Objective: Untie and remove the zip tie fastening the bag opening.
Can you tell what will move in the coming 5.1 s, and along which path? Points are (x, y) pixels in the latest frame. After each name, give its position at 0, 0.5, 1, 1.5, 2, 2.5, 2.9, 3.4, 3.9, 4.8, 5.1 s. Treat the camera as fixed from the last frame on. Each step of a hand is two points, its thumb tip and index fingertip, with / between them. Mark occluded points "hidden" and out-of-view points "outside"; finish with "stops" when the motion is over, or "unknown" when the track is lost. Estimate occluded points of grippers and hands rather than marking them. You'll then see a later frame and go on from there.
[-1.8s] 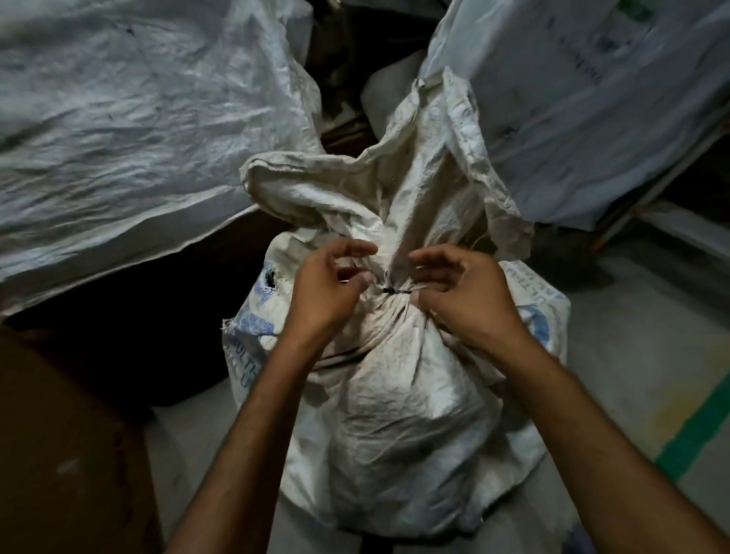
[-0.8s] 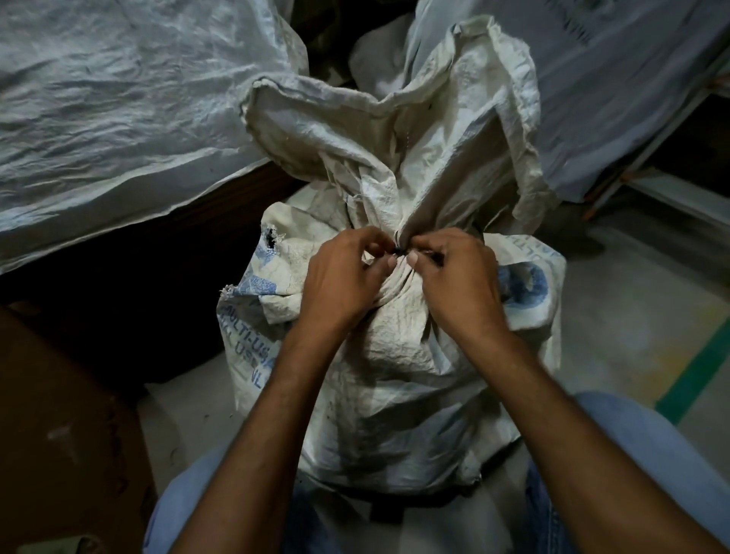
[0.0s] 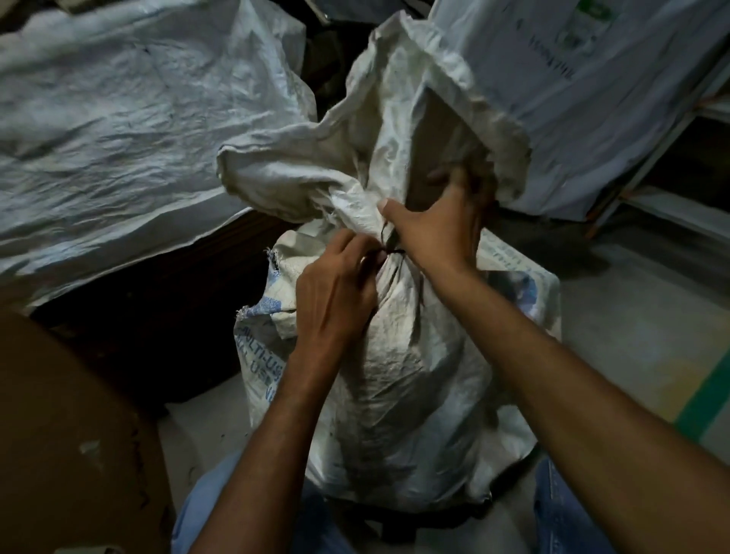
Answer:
white woven bag with blue print: (397, 308) (393, 321) (397, 316) (405, 276) (403, 320) (394, 325) (395, 321) (397, 315) (397, 312) (396, 305) (397, 317)
black zip tie: (391, 251) (392, 251) (394, 251) (407, 214) (415, 256) (399, 263) (401, 261) (413, 249) (429, 225) (430, 161) (441, 168)
left hand: (380, 253)/(376, 251) (373, 208)/(364, 230) (388, 212)/(376, 221) (385, 151)/(369, 154) (396, 260)/(394, 239) (390, 273)/(390, 251) (395, 270)/(393, 259) (383, 255)/(383, 255) (398, 242)/(384, 228) (395, 209)/(374, 189) (377, 216)/(357, 226)
right hand: (381, 199)/(429, 184) (390, 244)/(407, 224) (409, 226)/(409, 234) (425, 178)/(434, 185) (417, 242)/(415, 227) (405, 261)/(405, 258) (407, 262)/(404, 260) (418, 254)/(414, 252) (431, 227)/(427, 224) (436, 163)/(431, 161) (443, 173)/(439, 169)

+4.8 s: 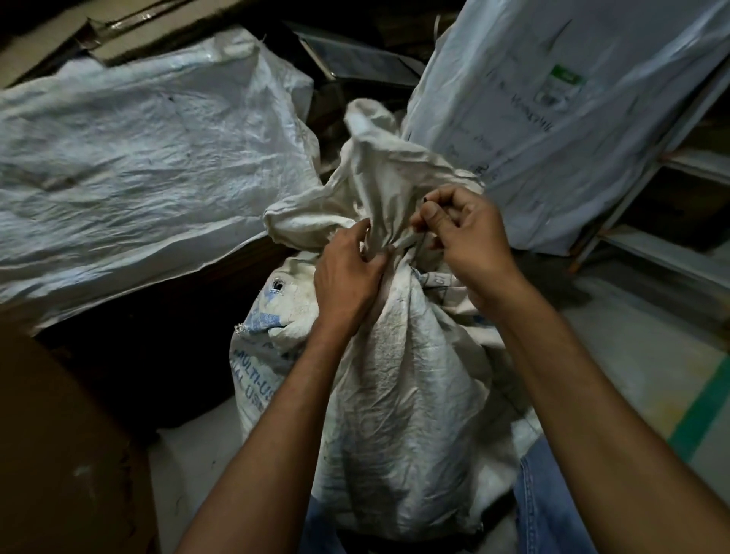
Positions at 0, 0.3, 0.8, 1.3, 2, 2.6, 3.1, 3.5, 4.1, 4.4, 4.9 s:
white woven bag with blue print: (390, 331) (390, 342) (388, 342) (377, 350) (381, 345) (377, 348) (375, 343) (390, 343) (383, 330) stops
black zip tie: (422, 203) (433, 211) (448, 223) (423, 210) (394, 205) (386, 211) (404, 235) (453, 174) (381, 80) outside hidden
left hand: (390, 243)/(372, 225) (374, 249)/(355, 257) (421, 278)/(374, 255) (344, 282)/(319, 291) (350, 263)/(277, 255) (229, 269)/(293, 246) (382, 260)/(381, 236) (383, 266)/(387, 255) (367, 152)/(379, 161) (259, 44)/(270, 20) unknown
right hand: (427, 206)/(423, 205) (434, 215)/(430, 211) (446, 227)/(444, 224) (418, 214)/(413, 213) (394, 210)/(390, 209) (387, 216)/(383, 215) (424, 186)/(420, 186) (471, 100)/(469, 97) (404, 36)/(400, 33) outside unknown

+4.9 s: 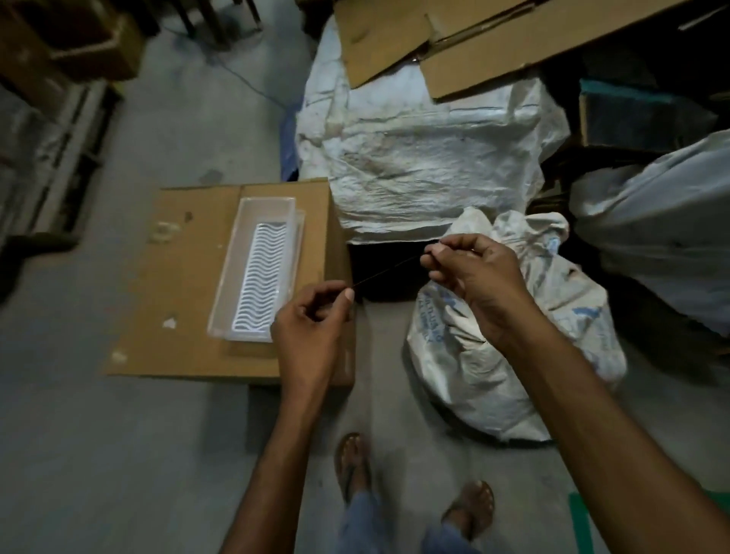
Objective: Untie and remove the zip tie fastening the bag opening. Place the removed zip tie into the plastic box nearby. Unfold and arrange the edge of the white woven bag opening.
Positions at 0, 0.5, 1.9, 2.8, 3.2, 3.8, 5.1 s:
white woven bag with blue print: (513, 331) (513, 331) (513, 331) (513, 331) (513, 331) (509, 321) (538, 322)
black zip tie: (388, 270) (241, 266) (281, 300) hidden hidden hidden hidden
left hand: (338, 294)/(336, 287) (232, 302)/(226, 295) (439, 327)/(441, 325) (502, 283)/(493, 287) (481, 275)/(479, 281) (467, 274)/(459, 267) (572, 339)/(582, 321)
right hand: (427, 251)/(432, 246) (277, 237)/(272, 233) (485, 321)/(486, 313) (559, 314)/(562, 308) (533, 283)/(531, 276) (528, 274)/(532, 268) (596, 352)/(593, 351)

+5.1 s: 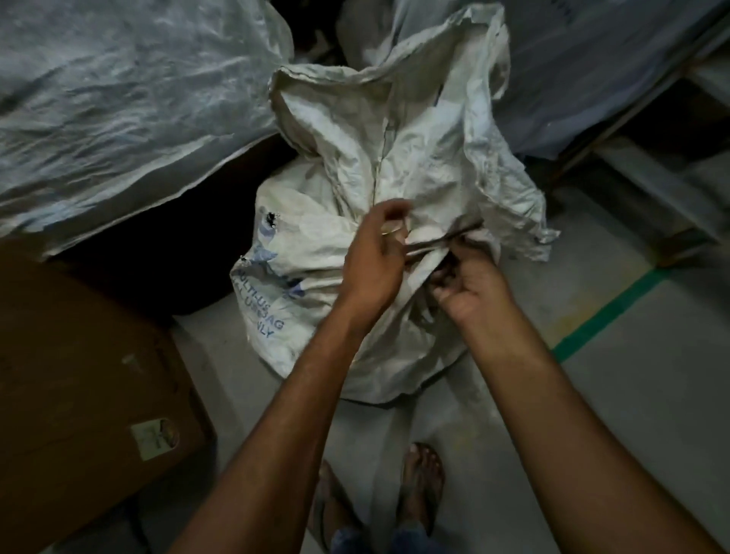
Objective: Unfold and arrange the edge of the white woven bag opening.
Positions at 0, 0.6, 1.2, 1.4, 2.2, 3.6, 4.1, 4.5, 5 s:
white woven bag with blue print: (382, 234) (391, 233) (403, 225) (396, 219) (394, 220) (391, 281) (365, 291) (378, 276) (386, 241)
left hand: (403, 237)/(405, 202) (416, 252)/(432, 230) (389, 75)/(423, 138) (419, 83)/(399, 101) (360, 147)/(325, 103) (326, 320)/(312, 273) (314, 284)/(272, 258) (243, 216)/(273, 138) (189, 121)/outside
right hand: (444, 239)/(439, 239) (436, 231)/(440, 225) (430, 241)/(467, 206) (420, 242)/(436, 221) (362, 256)/(353, 283) (407, 321)/(429, 310) (399, 256)/(456, 223) (449, 256)/(465, 254) (563, 344)/(629, 346)

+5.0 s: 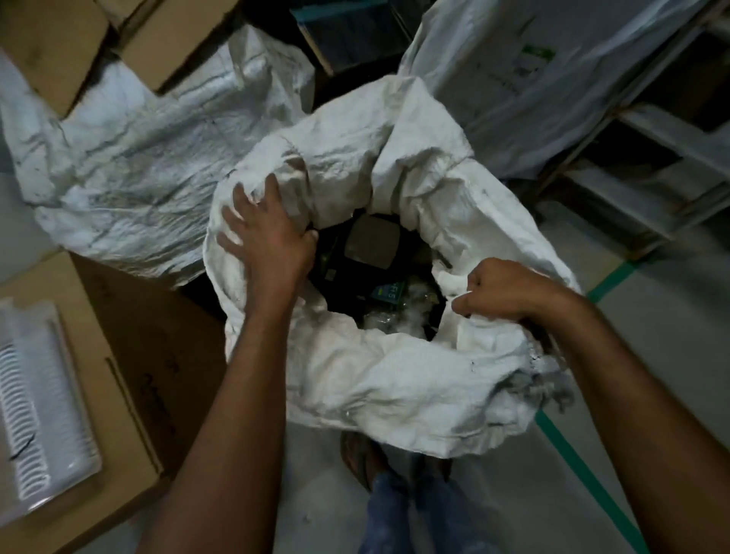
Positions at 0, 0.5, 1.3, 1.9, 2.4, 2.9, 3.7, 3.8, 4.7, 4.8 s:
white woven bag with blue print: (390, 274) (397, 303) (402, 310) (392, 287) (365, 317) (391, 327) (405, 329) (409, 334) (411, 372) (408, 376)
left hand: (310, 233)/(269, 177) (328, 367)/(252, 368) (306, 306)/(295, 266) (272, 269)/(255, 215) (298, 296)/(241, 266) (379, 352)/(389, 315) (372, 305)/(372, 284) (377, 300)/(378, 274) (416, 355)/(402, 333) (418, 361)/(404, 330)
right hand: (455, 310)/(476, 309) (471, 311)/(462, 304) (407, 243)/(393, 175) (361, 182)/(351, 163) (419, 346)/(402, 321) (433, 371)/(430, 341) (433, 323)/(434, 307) (438, 310)/(435, 299) (452, 322)/(441, 321) (447, 325)/(439, 327)

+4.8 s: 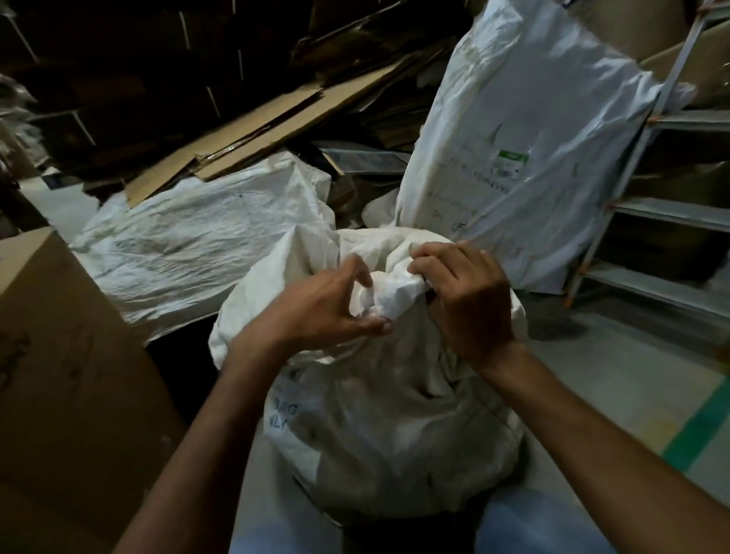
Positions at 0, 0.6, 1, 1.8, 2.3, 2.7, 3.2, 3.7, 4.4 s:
white woven bag with blue print: (382, 366) (365, 369) (364, 363) (384, 336) (412, 315) (411, 339) (397, 359) (380, 332) (387, 303)
left hand: (394, 324)/(374, 284) (331, 323)/(328, 299) (366, 303)/(367, 264) (388, 285)/(376, 249) (458, 288)/(441, 273) (494, 295)/(475, 283) (389, 291)/(383, 259) (351, 227)/(358, 193) (360, 217)/(370, 187)
right hand: (431, 264)/(419, 264) (407, 288)/(403, 275) (406, 294)/(407, 284) (453, 234)/(449, 226) (475, 247)/(455, 241) (497, 250)/(475, 256) (455, 291)/(450, 247) (391, 236)/(395, 234) (402, 214)/(390, 203)

